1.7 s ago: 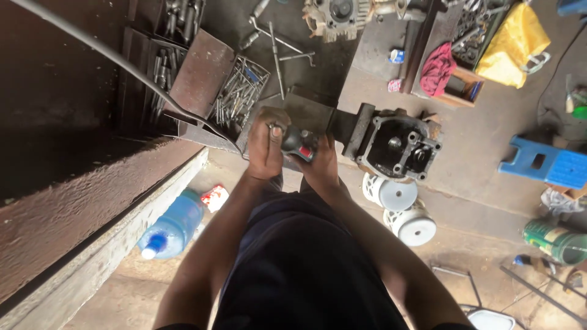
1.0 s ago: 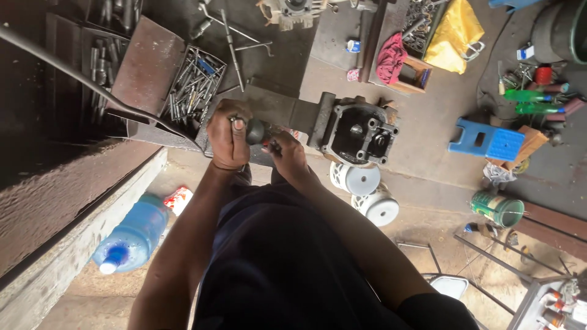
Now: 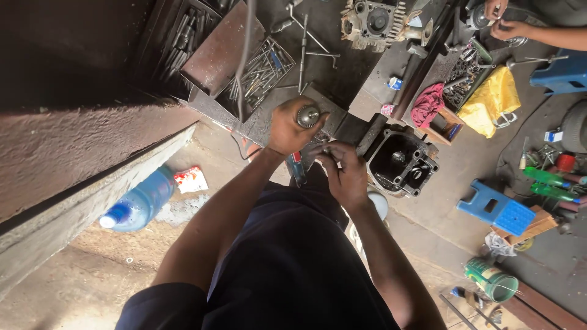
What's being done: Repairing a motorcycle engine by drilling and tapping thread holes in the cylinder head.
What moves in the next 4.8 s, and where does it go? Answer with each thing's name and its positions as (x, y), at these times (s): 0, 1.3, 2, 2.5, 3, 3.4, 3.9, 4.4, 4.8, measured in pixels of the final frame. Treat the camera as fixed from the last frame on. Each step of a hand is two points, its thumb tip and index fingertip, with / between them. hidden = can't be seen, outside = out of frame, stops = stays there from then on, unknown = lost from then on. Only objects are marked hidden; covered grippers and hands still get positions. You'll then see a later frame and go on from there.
teal electric drill: (301, 138) (300, 133) (290, 131) (294, 113) (299, 120) (298, 124) (291, 126) (291, 122) (292, 120)
drill chuck key: (321, 150) (308, 138) (307, 136) (303, 128) (302, 129) (308, 124) (301, 135) stops
left hand: (326, 116)/(315, 111) (313, 151)/(307, 96) (306, 148)/(297, 103) (301, 133)/(290, 92) (310, 144)/(305, 92) (311, 142)/(302, 93) (303, 136)/(297, 99) (308, 126)/(294, 102) (299, 136)/(293, 98)
right hand: (321, 154)/(323, 145) (311, 140)/(313, 133) (340, 101)/(342, 108) (338, 103)/(327, 112) (301, 133)/(301, 140) (300, 123)/(304, 128) (355, 96)/(365, 86) (367, 101)/(353, 82) (339, 104)/(327, 118)

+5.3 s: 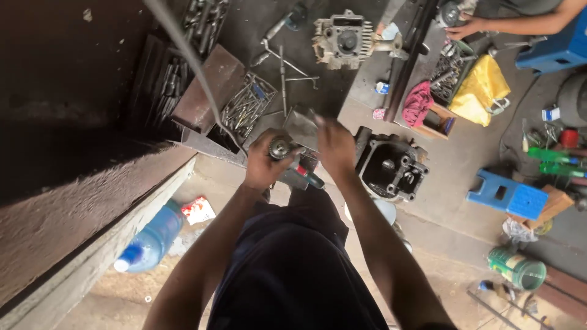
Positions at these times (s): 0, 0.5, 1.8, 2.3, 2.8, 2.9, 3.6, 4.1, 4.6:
teal electric drill: (289, 160) (320, 218) (464, 193) (461, 194) (454, 251) (453, 249) (445, 246) (444, 268) (438, 259)
drill chuck key: (314, 117) (268, 98) stops
left hand: (300, 160)/(289, 136) (352, 217)/(351, 208) (507, 237)/(487, 199) (503, 237)/(498, 194) (499, 237)/(496, 195) (502, 236)/(494, 194) (490, 237)/(482, 195) (490, 242)/(490, 204) (486, 241)/(484, 194)
right hand: (321, 126)/(317, 127) (353, 213)/(361, 192) unknown

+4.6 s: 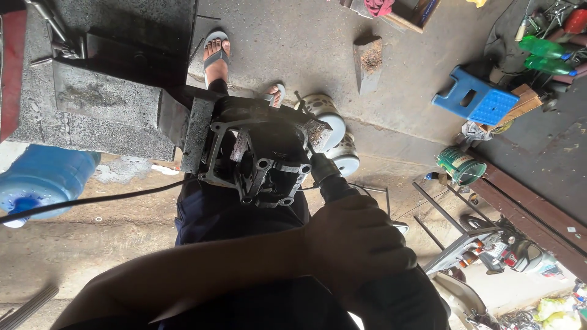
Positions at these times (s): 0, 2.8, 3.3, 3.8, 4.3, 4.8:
teal electric drill: (365, 243) (372, 241) (401, 278) (322, 328) outside (14, 235)
left hand: outside/(404, 259) (385, 327)/(407, 258) outside/(447, 311) (323, 274)/(312, 257) outside (19, 230)/outside

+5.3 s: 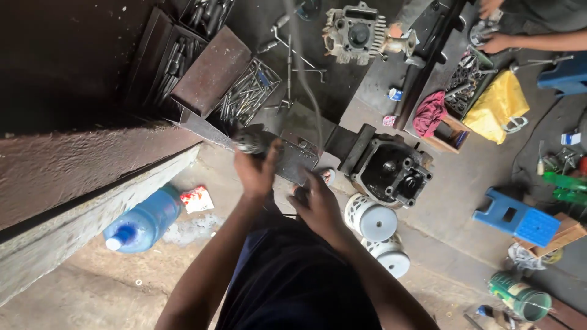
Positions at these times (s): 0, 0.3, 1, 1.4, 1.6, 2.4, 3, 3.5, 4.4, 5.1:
teal electric drill: (257, 147) (285, 155) (297, 146) (290, 142) (297, 138) (297, 102) (235, 80) (239, 94) stops
red metal toolbox of taps and bits: (227, 82) (227, 82) (236, 78) (232, 79) (241, 18) hidden hidden hidden hidden hidden
drill chuck key: (285, 104) (285, 104) (285, 104) (285, 104) (285, 104) (285, 104) (285, 104) (285, 104) (267, 88) (264, 66)
left hand: (277, 144)/(259, 128) (289, 165)/(280, 134) (262, 123)/(260, 118) (263, 131)/(265, 117) (272, 81)/(278, 68) unknown
right hand: (290, 197)/(303, 170) (286, 181)/(301, 141) (299, 157)/(312, 147) (296, 156)/(306, 145) (294, 154)/(307, 144) (278, 143)/(298, 122) (232, 104)/(242, 87) (313, 201)/(312, 193) (374, 258)/(378, 252) (364, 262)/(369, 256)

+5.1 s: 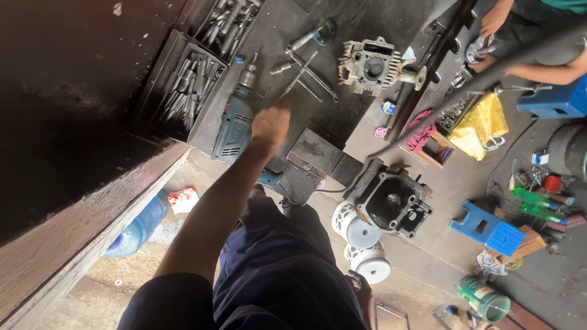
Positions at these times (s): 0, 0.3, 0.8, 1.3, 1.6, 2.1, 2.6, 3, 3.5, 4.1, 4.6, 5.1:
steel tap wrench: (299, 74) (299, 74) (295, 75) (302, 138) (300, 132) (290, 131) (243, 118) (249, 161) (314, 201) (373, 248) (393, 243) (409, 260)
long thin steel tap: (311, 91) (311, 91) (297, 93) (297, 164) (310, 156) (299, 139) (319, 26) hidden hidden hidden hidden hidden
short steel tap: hidden hidden hidden hidden hidden hidden hidden hidden (305, 208) (370, 257) (394, 251) (408, 264)
left hand: (284, 117)/(286, 111) (289, 117)/(286, 117) (282, 97)/(276, 90) (282, 142)/(279, 132) (273, 149)/(261, 135) (254, 133)/(253, 155) (202, 151)/(214, 174) (224, 159)/(222, 175) (289, 202)/(305, 191) (353, 247)/(363, 242) (378, 242)/(386, 232) (392, 255)/(396, 254)
right hand: (348, 279)/(352, 272) (340, 284)/(344, 276) (333, 275)/(339, 269) (310, 148)/(294, 148) (311, 121)/(308, 139) (303, 127)/(302, 150) (323, 17)/(314, 15) (265, 132)/(268, 139) (322, 215)/(309, 203) (376, 257)/(360, 228) (405, 269)/(398, 241) (423, 245)/(418, 237)

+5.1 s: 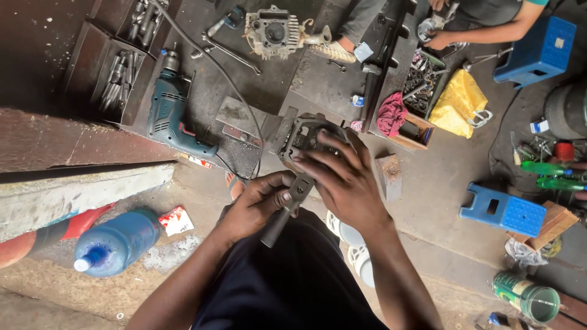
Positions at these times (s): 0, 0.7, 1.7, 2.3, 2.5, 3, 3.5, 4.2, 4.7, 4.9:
steel tap wrench: (298, 190) (295, 184) (300, 193) (303, 193) (304, 192) (296, 183) (310, 187) (376, 143) (360, 148) (360, 150)
left hand: (293, 196)/(300, 195) (283, 185)/(292, 175) (288, 186)/(297, 182) (288, 186)/(297, 183) (290, 187)/(297, 185) (300, 169)/(304, 174) (313, 169)/(317, 176) (322, 123)/(323, 112) (292, 168)/(293, 160) (295, 168)/(294, 158)
right hand: (317, 177)/(298, 163) (320, 210)/(330, 203) (325, 219)/(323, 226) (322, 219)/(329, 215) (320, 219)/(321, 218) (312, 212)/(307, 221) (322, 223)/(316, 235) (386, 144)/(377, 147) (369, 146)/(362, 149) (367, 147)/(362, 150)

